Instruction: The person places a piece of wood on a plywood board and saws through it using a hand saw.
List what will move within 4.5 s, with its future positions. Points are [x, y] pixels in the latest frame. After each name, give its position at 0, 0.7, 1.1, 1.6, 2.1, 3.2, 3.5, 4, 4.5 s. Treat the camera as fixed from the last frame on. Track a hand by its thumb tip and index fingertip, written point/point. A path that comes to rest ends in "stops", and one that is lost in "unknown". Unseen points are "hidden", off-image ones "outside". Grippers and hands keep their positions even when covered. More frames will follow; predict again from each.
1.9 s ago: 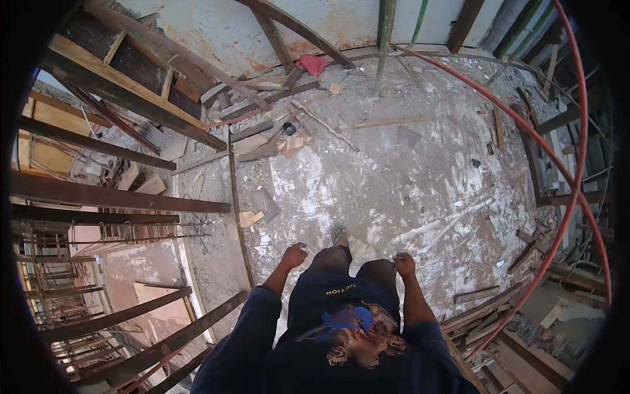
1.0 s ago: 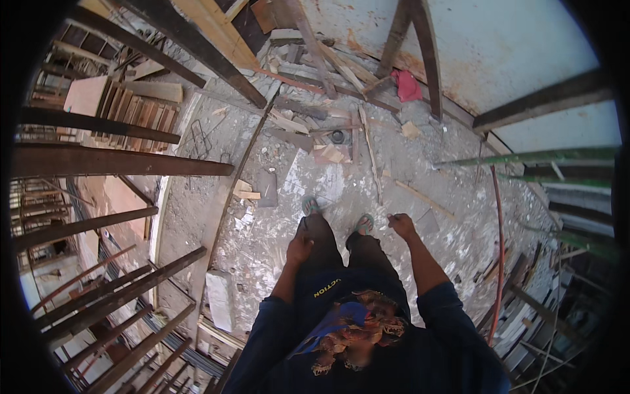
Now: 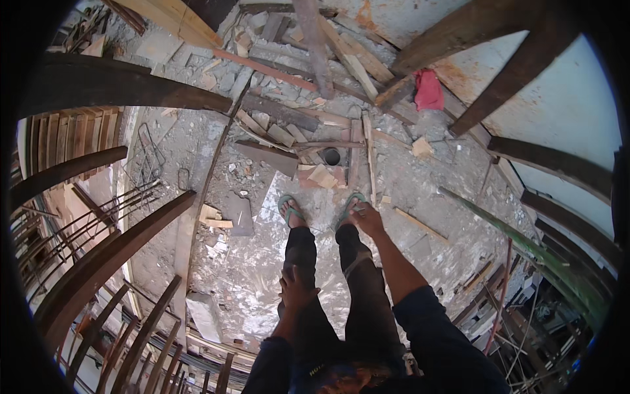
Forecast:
long weathered piece of wood: [354, 154] [361, 154] [367, 171] [372, 208] [379, 152] [269, 314] [231, 360] outside outside
left hand: [318, 290]/[293, 268] [311, 278]/[297, 268] [313, 275]/[300, 264] [312, 270]/[302, 259] [310, 259]/[306, 228] [196, 372]/[194, 347] [188, 392]/[185, 374] outside outside
right hand: [351, 212]/[360, 208] [358, 172]/[371, 172] [379, 179]/[369, 184] [380, 203]/[368, 200] [343, 220]/[351, 182] [326, 320]/[314, 279] [280, 370]/[270, 353] outside [259, 384]/[255, 375]

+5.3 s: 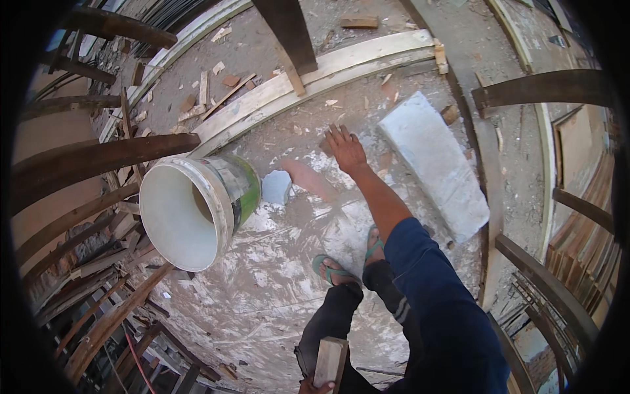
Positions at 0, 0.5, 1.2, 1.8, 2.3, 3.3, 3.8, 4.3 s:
long weathered piece of wood: [330, 366] [328, 369] [526, 316] [442, 251] [379, 154] [396, 89] [399, 107] [484, 117]
small brown wood block: [328, 146] [389, 265] hidden [584, 147] [402, 15] [355, 28] [412, 66] [570, 216]
left hand: [332, 381]/[319, 370] [342, 367]/[325, 357] [582, 276]/[538, 262] [536, 159]/[415, 157] [386, 110]/[386, 158] [405, 75]/[400, 99] [398, 86]/[407, 109] [521, 126]/[484, 104]
right hand: [334, 151]/[329, 134] [386, 275]/[404, 251] unknown

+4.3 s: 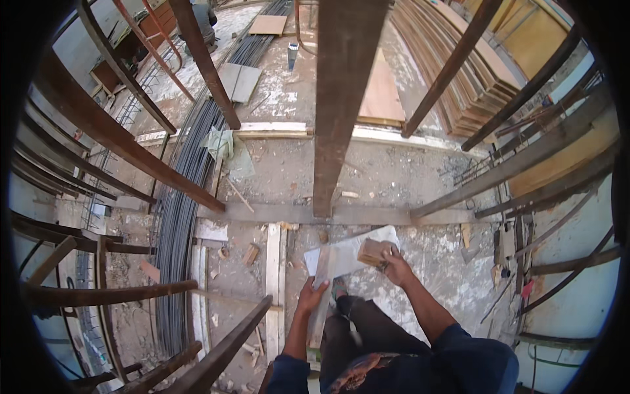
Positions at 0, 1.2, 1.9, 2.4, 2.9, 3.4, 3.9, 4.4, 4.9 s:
long weathered piece of wood: [321, 294] [409, 124] [407, 59] [397, 28] [384, 12] outside outside outside [338, 33]
small brown wood block: [374, 253] [435, 101] [418, 52] [407, 21] [389, 6] outside outside [333, 2] [355, 25]
left hand: [327, 285]/[319, 280] [406, 132]/[400, 117] [403, 74]/[398, 69] [394, 42]/[390, 36] [386, 19]/[381, 17] outside outside outside/[338, 10] [355, 23]/[359, 31]
right hand: [385, 254]/[384, 243] [441, 102]/[440, 102] [427, 49]/[424, 54] [413, 17]/[410, 24] [392, 1]/[394, 7] outside outside outside/[325, 7] [306, 30]/[304, 33]

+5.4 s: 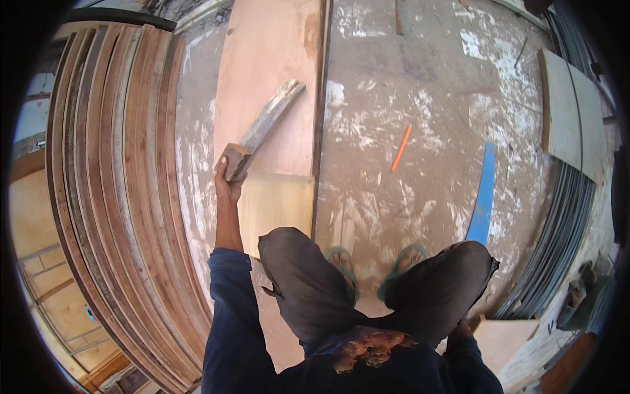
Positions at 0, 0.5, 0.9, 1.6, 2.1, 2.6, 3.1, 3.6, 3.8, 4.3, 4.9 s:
long weathered piece of wood: [269, 118] [274, 124] [254, 139] [256, 138] [258, 140] [257, 140] [255, 145] stops
small brown wood block: [234, 162] [266, 154] [266, 153] [264, 149] [263, 148] [266, 148] [263, 147] [268, 143] [265, 146] [264, 148] [253, 187]
hand saw with white handle: [480, 217] [509, 221] [574, 158] [326, 130] [313, 151] [312, 156] [311, 152] [318, 149] [313, 150] [313, 156] [310, 157]
left hand: [225, 158]/[232, 154] [256, 158]/[248, 158] [265, 171]/[241, 157] [267, 166]/[242, 145] [263, 168]/[246, 154] [264, 167]/[246, 153] [252, 153]/[246, 142] [256, 147]/[255, 139] [255, 149]/[257, 140] [255, 151]/[256, 143] [256, 198]/[239, 185]
right hand: [452, 280]/[458, 279] [490, 293]/[496, 288] [555, 284]/[555, 279] [326, 206]/[331, 200] [324, 209]/[327, 203] [323, 213]/[319, 193] [320, 215]/[313, 194] [324, 211]/[316, 190] [323, 213]/[314, 192] [321, 218]/[314, 196] [325, 214]/[316, 193]

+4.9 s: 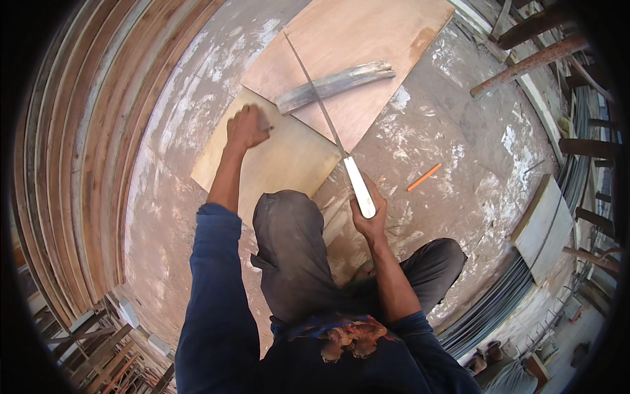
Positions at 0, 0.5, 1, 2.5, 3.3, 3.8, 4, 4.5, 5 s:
long weathered piece of wood: [335, 85] [343, 84] [341, 81] [336, 83] [320, 72] [236, 118] [224, 132] [272, 125] [276, 127]
small brown wood block: [261, 122] [254, 161] stops
hand saw with white handle: [333, 130] [337, 137] [344, 144] [333, 145] [334, 124] [265, 175] [257, 182] [378, 125] [371, 145]
left hand: [270, 135]/[258, 111] [316, 90]/[311, 89] [315, 88]/[312, 87] [299, 84]/[296, 89] [302, 105]/[295, 81] [234, 160]/[220, 141] [219, 168]/[207, 147] [270, 90]/[294, 75] [285, 147]/[274, 119]
right hand: [357, 196]/[364, 171] [358, 200]/[363, 176] [365, 210]/[371, 187] [354, 213]/[360, 185] [368, 190]/[370, 165] [319, 226]/[304, 200] [316, 232]/[302, 208] [397, 209]/[411, 184] [393, 224]/[404, 198]

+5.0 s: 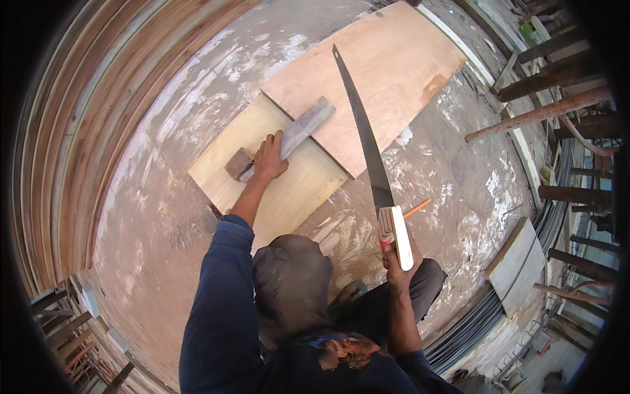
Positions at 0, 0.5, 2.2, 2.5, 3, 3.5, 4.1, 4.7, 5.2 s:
long weathered piece of wood: [289, 139] [278, 150] [285, 158] [287, 155] [286, 154] [284, 158] [282, 159] [292, 152] [282, 158]
hand saw with white handle: [377, 172] [337, 172] [336, 189] [318, 157] [317, 166] [322, 171] [347, 210] [320, 151] [330, 185]
left hand: [286, 161]/[282, 131] [287, 163]/[275, 137] [292, 140]/[284, 149] [295, 138]/[287, 148] [288, 137]/[284, 148] [281, 136]/[283, 151] [277, 139]/[279, 156] [284, 133]/[287, 149] [279, 137]/[281, 155]
right hand: [389, 246]/[402, 224] [362, 236]/[370, 213] [375, 242]/[370, 213] [358, 212]/[354, 188] [359, 225]/[356, 199] [364, 226]/[363, 203] [378, 257]/[378, 234] [357, 208]/[355, 183] [365, 239]/[365, 215]

